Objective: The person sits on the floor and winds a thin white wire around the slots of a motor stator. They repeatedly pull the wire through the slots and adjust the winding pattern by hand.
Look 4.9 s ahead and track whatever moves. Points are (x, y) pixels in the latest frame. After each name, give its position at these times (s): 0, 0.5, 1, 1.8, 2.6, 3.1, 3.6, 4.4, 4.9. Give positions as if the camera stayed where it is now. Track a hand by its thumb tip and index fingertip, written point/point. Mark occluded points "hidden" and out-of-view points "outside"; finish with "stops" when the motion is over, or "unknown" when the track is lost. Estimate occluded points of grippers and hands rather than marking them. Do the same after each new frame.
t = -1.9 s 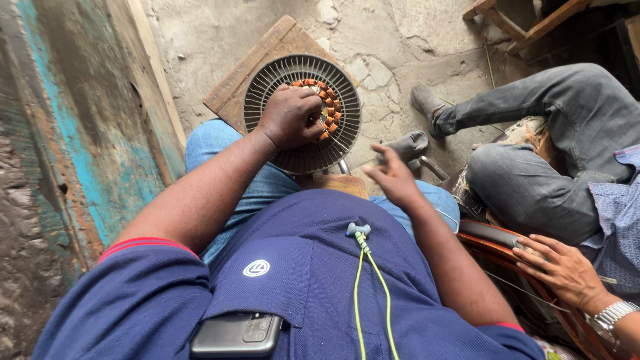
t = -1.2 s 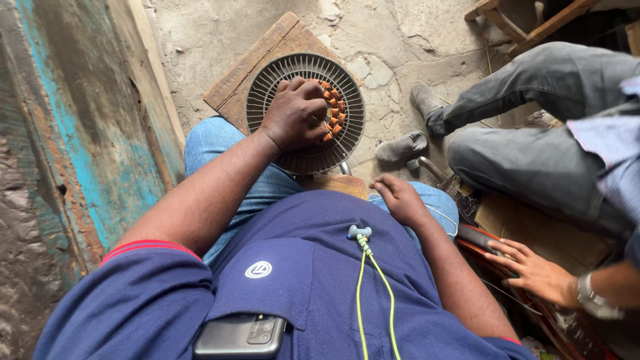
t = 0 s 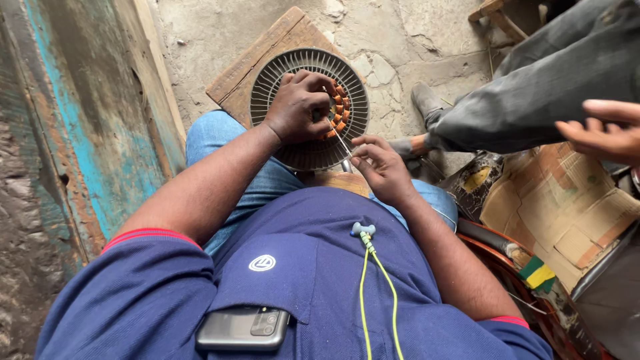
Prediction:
thin white string with copper wire tip: (344, 146) (339, 160) (341, 151) (342, 151) (344, 149) (346, 151) (343, 127) (339, 140) (342, 140)
left hand: (326, 121)/(320, 116) (327, 121)/(320, 116) (329, 119)/(325, 109) stops
right hand: (353, 162)/(353, 160) (345, 171)/(338, 173) (348, 171)/(343, 174) (351, 170)/(345, 173) (351, 171)/(345, 168) (353, 169)/(349, 170) (346, 137)/(337, 137) (350, 136)/(347, 144) (357, 130)/(352, 140)

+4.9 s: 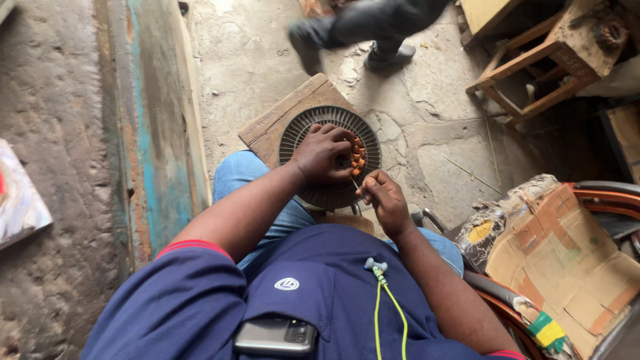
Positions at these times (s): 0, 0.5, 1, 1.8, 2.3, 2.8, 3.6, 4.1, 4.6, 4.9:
thin white string with copper wire tip: (356, 186) (437, 249) (351, 189) (420, 249) (417, 195) (376, 187) (334, 155) (336, 162) (332, 152) (335, 134)
left hand: (350, 173)/(345, 156) (350, 188)/(345, 156) (351, 170)/(342, 156) (390, 106)/(380, 94) (246, 9)/outside (337, 167)/(367, 130) outside (364, 254)/(388, 234) (277, 8)/(281, 15) unknown
right hand: (370, 178)/(365, 187) (365, 180)/(358, 186) (358, 205)/(357, 205) (425, 272)/(419, 268) (470, 265)/(462, 257) (414, 242)/(404, 223) (447, 250)/(441, 237) (386, 261)/(377, 239) (407, 251)/(405, 236) (403, 251)/(400, 236)

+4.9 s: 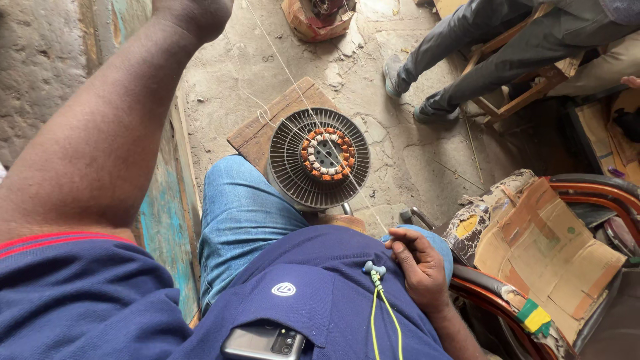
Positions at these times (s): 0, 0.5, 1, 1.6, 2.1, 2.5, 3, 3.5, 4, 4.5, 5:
thin white string with copper wire tip: (325, 135) (337, 142) (330, 160) (338, 180) (322, 182) (323, 188) stops
right hand: (396, 246)/(392, 232) (444, 296)/(436, 290) outside/(479, 354) (513, 352)/(509, 336) (485, 348)/(482, 332) (478, 356)/(474, 336) (470, 353)/(470, 335) (455, 347)/(457, 333) (454, 351)/(450, 331) (454, 348)/(446, 339) (454, 350)/(447, 340)

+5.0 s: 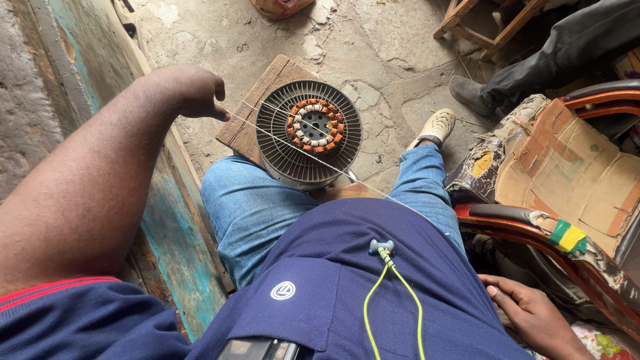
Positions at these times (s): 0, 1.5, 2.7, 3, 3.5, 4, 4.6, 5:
thin white string with copper wire tip: (322, 162) (263, 125) (316, 164) (302, 156) (298, 159) (308, 162) (286, 117) (285, 145)
left hand: (226, 122)/(214, 97) (325, 178)/(318, 169) (282, 164)/(284, 165) (254, 146)/(256, 146) (256, 145)/(254, 145) (275, 140)/(281, 142) (289, 159)/(286, 155) (282, 166)/(281, 162)
right hand: (487, 288)/(479, 281) (336, 180)/(332, 191) (388, 184)/(382, 177) (425, 185)/(420, 180) (407, 191)/(408, 183) (408, 180)/(405, 176) (379, 122)/(377, 115) (368, 111)/(367, 103)

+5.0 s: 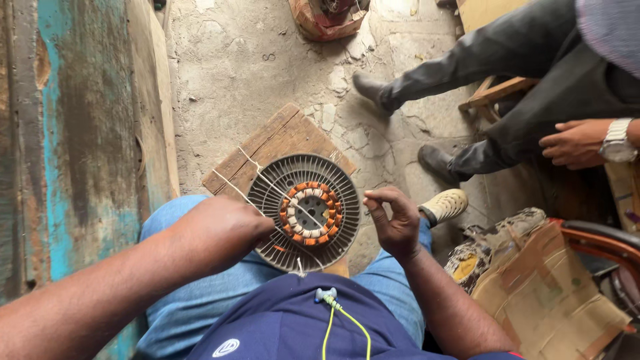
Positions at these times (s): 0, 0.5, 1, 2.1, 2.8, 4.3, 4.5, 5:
thin white string with copper wire tip: (268, 218) (264, 214) (274, 186) (294, 246) (292, 243) (276, 227) (269, 223) (259, 224)
left hand: (257, 242)/(257, 237) (259, 258)/(266, 245) (263, 232)/(279, 231) (268, 233)/(277, 229) (267, 229)/(276, 226) (242, 274)/(247, 267) (234, 276)/(238, 266) (232, 278)/(228, 269)
right hand: (369, 202)/(370, 195) (383, 203)/(380, 195) (384, 262)/(388, 254) (347, 299)/(342, 277) (348, 293)/(345, 275) (380, 289)/(423, 277) stops

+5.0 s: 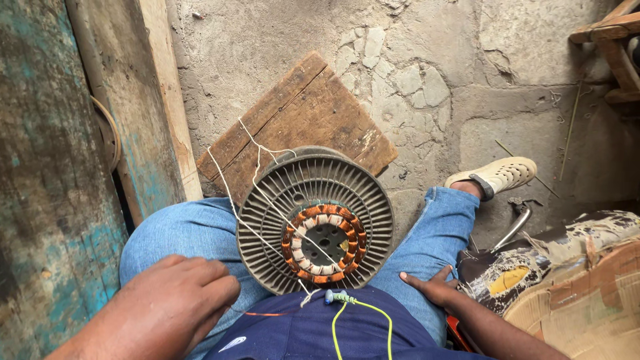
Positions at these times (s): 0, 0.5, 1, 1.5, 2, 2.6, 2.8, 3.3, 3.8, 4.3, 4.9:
thin white string with copper wire tip: (260, 239) (258, 234) (264, 230) (306, 264) (317, 320) (241, 323) (241, 280) (320, 290) (322, 259) (326, 257) (329, 260)
left hand: (222, 313)/(218, 302) (220, 314)/(217, 303) (238, 317)/(246, 308) (271, 260)/(276, 254) (298, 309)/(304, 304) outside (316, 338)/(314, 329) (319, 280)/(310, 257) (338, 231)/(348, 221) (343, 222)/(341, 216) (339, 229)/(338, 223)
right hand: (402, 275)/(455, 267) (401, 269)/(450, 260) (400, 257)/(454, 250) (404, 250)/(453, 242) (384, 338)/(380, 309) outside (377, 355)/(384, 354) (394, 335)/(401, 330) (407, 309)/(415, 295) (396, 301)/(402, 280) (392, 297)/(389, 279)

